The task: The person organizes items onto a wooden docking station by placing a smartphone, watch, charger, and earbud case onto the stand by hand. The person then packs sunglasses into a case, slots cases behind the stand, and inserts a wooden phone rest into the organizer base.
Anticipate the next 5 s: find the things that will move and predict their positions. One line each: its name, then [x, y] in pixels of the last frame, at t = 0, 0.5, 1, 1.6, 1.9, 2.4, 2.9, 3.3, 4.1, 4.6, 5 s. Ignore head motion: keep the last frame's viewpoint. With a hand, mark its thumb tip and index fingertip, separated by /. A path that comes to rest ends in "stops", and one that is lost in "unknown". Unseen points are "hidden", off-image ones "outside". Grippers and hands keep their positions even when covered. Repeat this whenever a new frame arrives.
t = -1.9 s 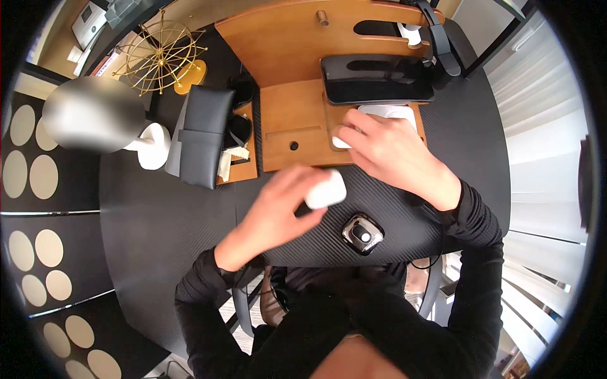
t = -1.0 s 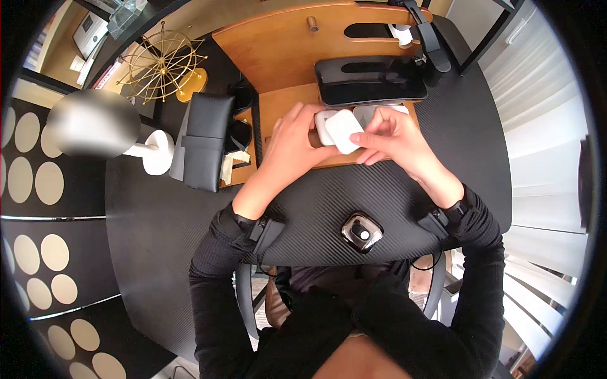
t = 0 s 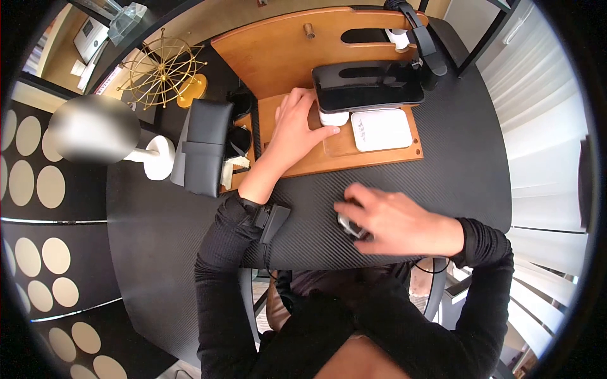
white magnetic battery pack: [381, 130] [381, 130] [381, 130] [384, 127] [383, 127] [371, 138] [354, 132] [340, 135] stops
black and silver earbud case: [355, 222] [339, 154] [365, 178] [419, 134] [416, 133] [414, 138] [401, 127] stops
black leather glasses pouch: [207, 147] [207, 147] [207, 147] [207, 147] [207, 147] [207, 147] [207, 147] [207, 132] [144, 193] [211, 168] [227, 165]
left hand: [336, 132]/[319, 96] [328, 128]/[316, 95] [323, 141]/[317, 127] [377, 162]/[389, 140] [366, 157]/[387, 142] [359, 171]/[369, 151] [350, 157]/[360, 136] [239, 153]/[220, 125] [125, 215]/[156, 167] [198, 183]/[195, 154] [221, 191]/[201, 148]
right hand: [363, 242]/[348, 208] [339, 174]/[340, 133] [365, 200]/[359, 160] [413, 159]/[417, 120] [414, 153]/[415, 117] [413, 161]/[410, 120] [409, 150]/[400, 117] [418, 137]/[415, 123] [227, 194]/[210, 144] [250, 207]/[249, 188] [249, 201]/[234, 187]

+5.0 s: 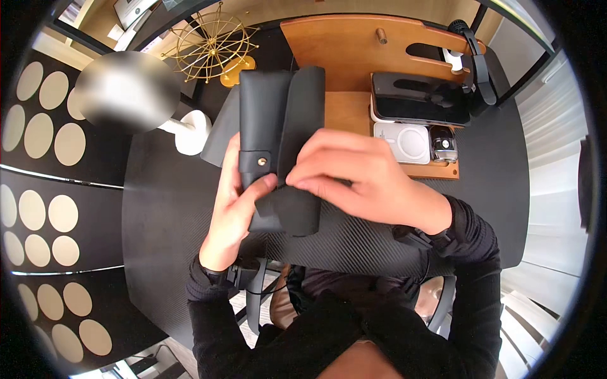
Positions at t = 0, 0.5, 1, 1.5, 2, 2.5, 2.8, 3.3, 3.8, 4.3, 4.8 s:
black leather glasses pouch: [281, 152] [293, 149] [312, 145] [328, 69] [327, 62] stops
gray folding glasses case: [222, 130] [222, 130] [222, 130] [235, 116] [217, 120] [262, 137] [269, 147] [219, 133] [220, 148] [227, 158] [252, 174]
black sunglasses: [298, 108] [298, 108] [298, 108] [298, 108] [298, 108] [298, 108] [298, 108] [298, 108] [280, 115] [296, 97] [268, 187]
beige cleaning cloth: [294, 156] [294, 156] [294, 156] [294, 156] [294, 156] [294, 156] [294, 156] [294, 156] [295, 138] [297, 117] [296, 172]
left hand: [270, 177]/[254, 128] [283, 186]/[267, 129] [290, 193]/[282, 154] [243, 144]/[220, 110] [226, 124]/[209, 110] [256, 160]/[266, 121] [268, 183]/[254, 105] [210, 137]/[198, 108] [205, 136]/[198, 110] [206, 139]/[212, 123] [256, 167]/[263, 138]
right hand: [305, 192]/[295, 174] [307, 175]/[313, 166] [325, 133]/[347, 74] [336, 69]/[348, 36] [351, 64]/[343, 31] [282, 177]/[266, 134] [285, 185]/[257, 144] [293, 134]/[291, 101] [289, 159]/[283, 150] [323, 99]/[314, 90] [308, 151]/[291, 144]

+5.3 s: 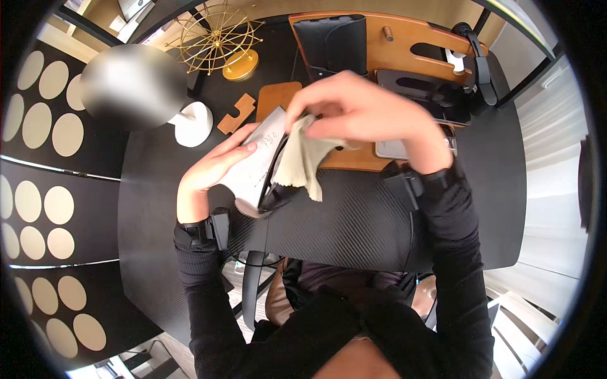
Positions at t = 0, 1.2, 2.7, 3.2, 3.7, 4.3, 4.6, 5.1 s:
gray folding glasses case: [256, 164] [272, 166] [274, 172] [290, 183] [339, 60] [339, 77] [338, 63] [340, 40]
black sunglasses: [277, 175] [269, 166] [265, 192] hidden hidden hidden hidden hidden
beige cleaning cloth: [303, 158] [288, 169] hidden hidden hidden hidden hidden hidden
slotted wooden phone rest panel: [276, 100] [276, 100] [276, 100] [276, 100] [276, 100] [274, 125] [245, 102] [336, 92]
left hand: [254, 142]/[262, 129] [271, 183]/[270, 117] [264, 172]/[279, 134] [286, 200]/[293, 155] [273, 135]/[243, 103] [277, 168]/[248, 111] [259, 154]/[220, 95] [244, 125]/[231, 99]
right hand: [308, 131]/[291, 125] [303, 143]/[273, 133] [293, 184]/[280, 183] [308, 183]/[297, 153] [349, 98]/[352, 63] [340, 92]/[344, 44] [336, 104]/[337, 68] [337, 113]/[340, 92]

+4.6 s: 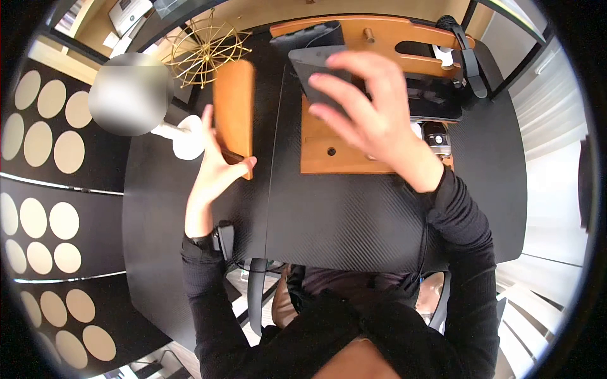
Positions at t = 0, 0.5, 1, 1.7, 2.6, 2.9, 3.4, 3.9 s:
gray folding glasses case: [320, 71] [320, 48] stops
slotted wooden phone rest panel: [234, 116] [319, 101] [335, 97] [319, 92] stops
small notched wooden ledge: [230, 123] [232, 121] [265, 143] [330, 159] [327, 153] [326, 143] [322, 144] [321, 144]
left hand: [253, 164]/[212, 109] [239, 136]/[224, 112] [259, 171]/[261, 141] [320, 153]/[328, 145] [306, 140]/[315, 145] [301, 145]/[297, 109] [310, 163]/[304, 124] [309, 161]/[305, 122]
right hand: [321, 112]/[316, 77] [323, 120]/[326, 98] [347, 105]/[351, 75] [360, 94]/[377, 71] [359, 157]/[355, 147] [355, 155]/[359, 152] [355, 160]/[353, 152] [348, 156]/[349, 150]

